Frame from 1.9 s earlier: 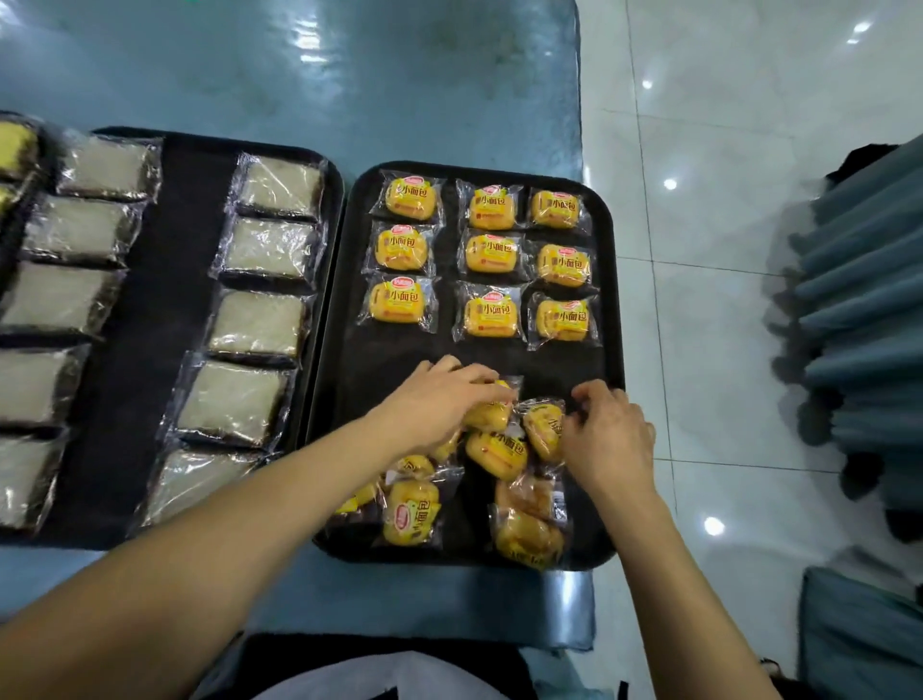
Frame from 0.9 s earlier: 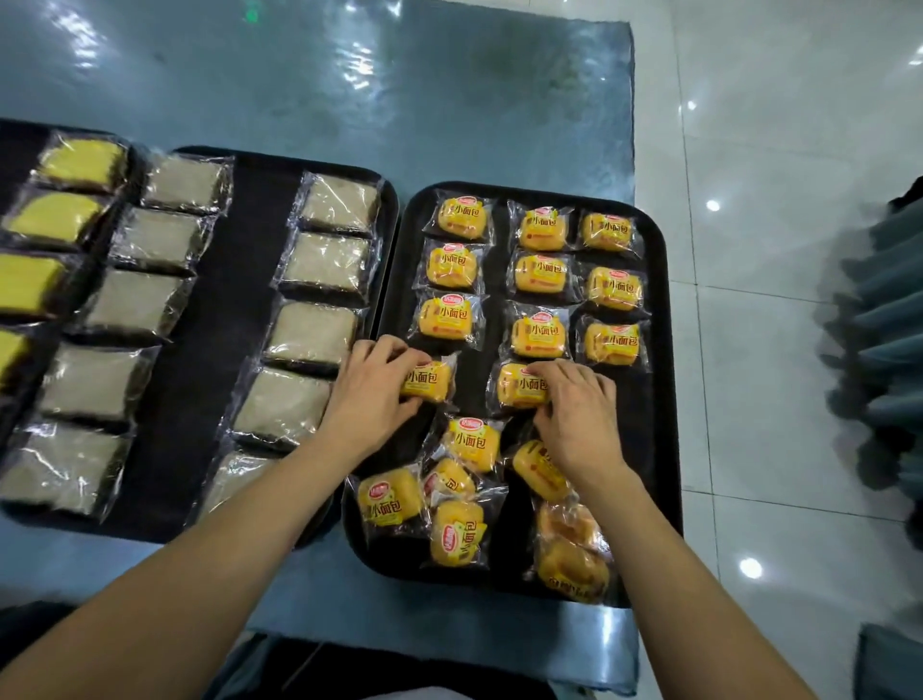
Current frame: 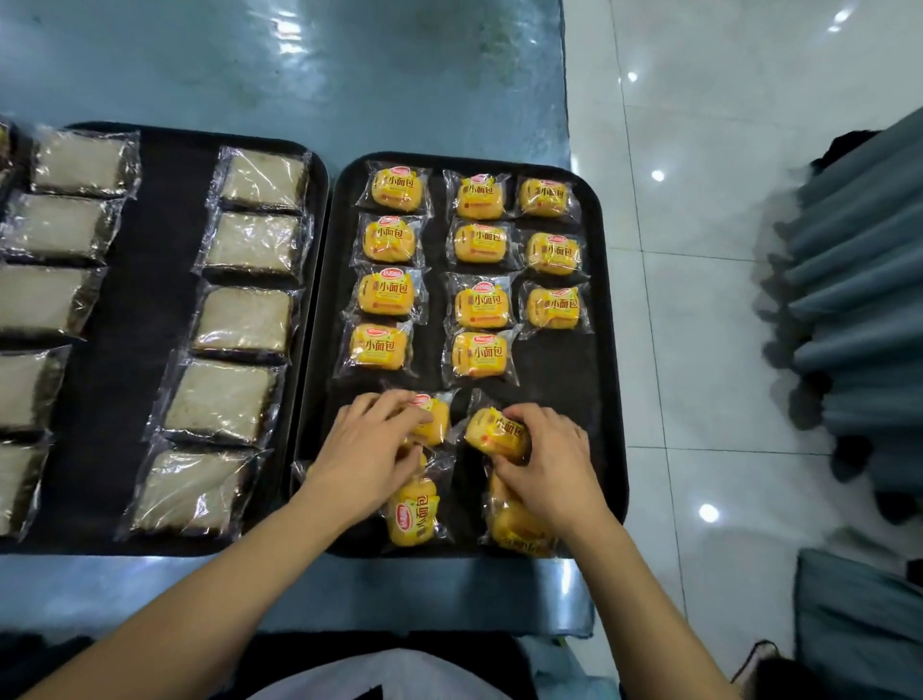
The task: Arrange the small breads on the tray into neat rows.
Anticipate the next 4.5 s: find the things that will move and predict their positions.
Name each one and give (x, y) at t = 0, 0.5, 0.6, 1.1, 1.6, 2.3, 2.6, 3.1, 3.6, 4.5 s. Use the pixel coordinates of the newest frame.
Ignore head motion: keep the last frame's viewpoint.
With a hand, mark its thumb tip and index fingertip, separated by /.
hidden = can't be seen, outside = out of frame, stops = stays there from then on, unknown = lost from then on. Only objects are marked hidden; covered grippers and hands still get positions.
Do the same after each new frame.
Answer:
wrapped small yellow bread: (498, 433) (573, 356) (563, 360) stops
wrapped small yellow bread: (425, 419) (428, 422) (427, 421) (414, 420) (431, 428) (493, 447) (504, 442) (505, 443) (510, 440) (480, 415)
wrapped small yellow bread: hidden hidden hidden hidden (413, 472) (462, 478) (465, 470) (462, 464) (438, 477) (365, 488)
wrapped small yellow bread: (325, 485) (325, 485) (325, 485) (310, 510) (313, 508) (359, 438) (366, 445) (369, 411) (377, 407) (377, 407)
wrapped small yellow bread: (412, 511) (412, 511) (412, 511) (401, 499) (453, 501) (491, 508) (491, 504) (492, 507) (496, 503) (480, 516)
left hand: (419, 448)/(430, 416) (423, 448)/(432, 416) (424, 447)/(434, 416) (363, 518)/(349, 448) (332, 522)/(328, 440) (372, 458)/(353, 402) (371, 468)/(352, 419) (415, 453)/(417, 404) (413, 494)/(432, 480) (355, 530)/(386, 474)
right hand: (494, 457)/(503, 409) (575, 390)/(584, 347) (570, 394)/(573, 348) (368, 514)/(370, 440) (421, 503)/(407, 428) (456, 507)/(475, 441) (457, 498)/(481, 439) (494, 478)/(519, 423) (519, 493)/(522, 471) (520, 536)/(470, 486)

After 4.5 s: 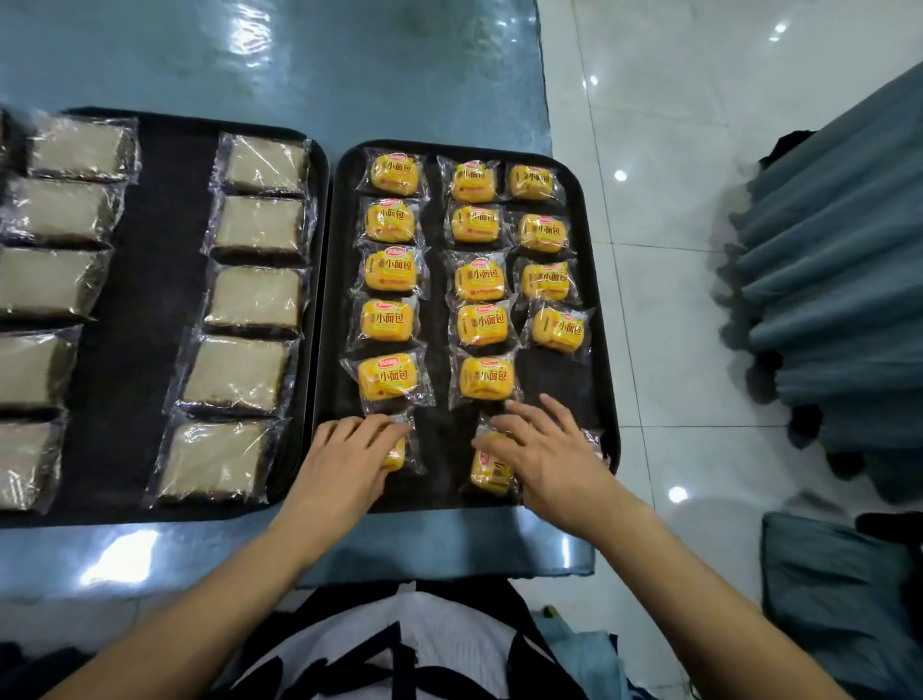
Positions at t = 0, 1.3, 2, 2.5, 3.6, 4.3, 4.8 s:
wrapped small yellow bread: (493, 465) (475, 452) stops
wrapped small yellow bread: (543, 439) (543, 439) (586, 440) (600, 444) (585, 453) (557, 442) (557, 442)
wrapped small yellow bread: hidden (579, 389) (566, 387) (563, 374) (568, 382) (557, 375) (557, 375)
left hand: (374, 488)/(402, 435) (494, 457)/(499, 424) (495, 457)/(499, 424) (495, 457)/(498, 424) (562, 401)/(571, 359) (423, 258)/(431, 229) (425, 211)/(419, 183)
right hand: (529, 483)/(481, 441) (571, 411)/(571, 366) (594, 365)/(598, 397) (584, 464)/(595, 433) (593, 433)/(594, 431) (521, 267)/(519, 242) (460, 210)/(467, 176)

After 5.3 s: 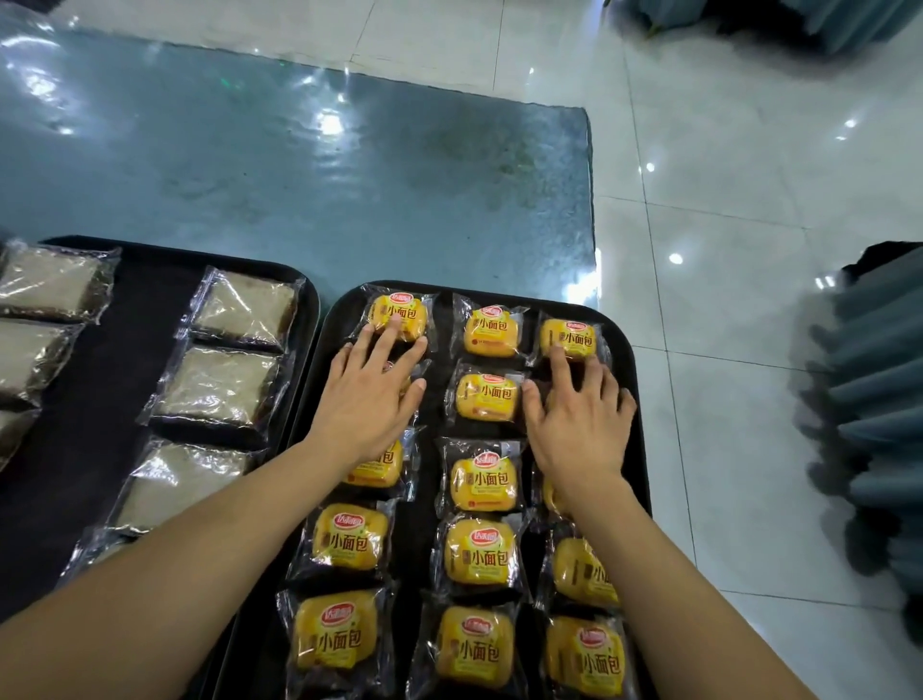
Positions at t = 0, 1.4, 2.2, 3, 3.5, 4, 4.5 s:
left hand: (421, 377)/(420, 334) (406, 446)/(401, 397) (387, 546)/(392, 476) (384, 555)/(389, 481) (363, 588)/(364, 514) (361, 646)/(364, 558) (367, 642)/(389, 564)
right hand: (532, 382)/(561, 346) (530, 464)/(565, 413) (436, 511)/(465, 447) (531, 545)/(563, 484) (465, 604)/(485, 529) (479, 620)/(509, 548) (553, 618)/(583, 552)

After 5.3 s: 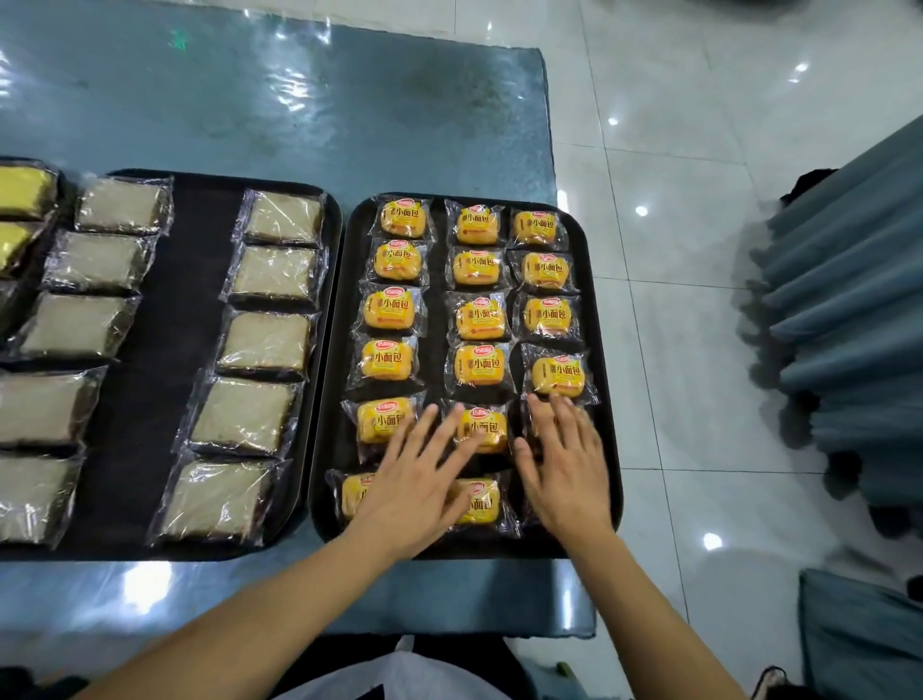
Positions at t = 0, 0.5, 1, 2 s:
left hand: (474, 484)/(477, 428) (491, 493)/(495, 436) (405, 472)/(399, 420) (413, 413)/(408, 371)
right hand: (520, 439)/(537, 395) (529, 462)/(553, 419) (441, 467)/(456, 415) (450, 352)/(464, 314)

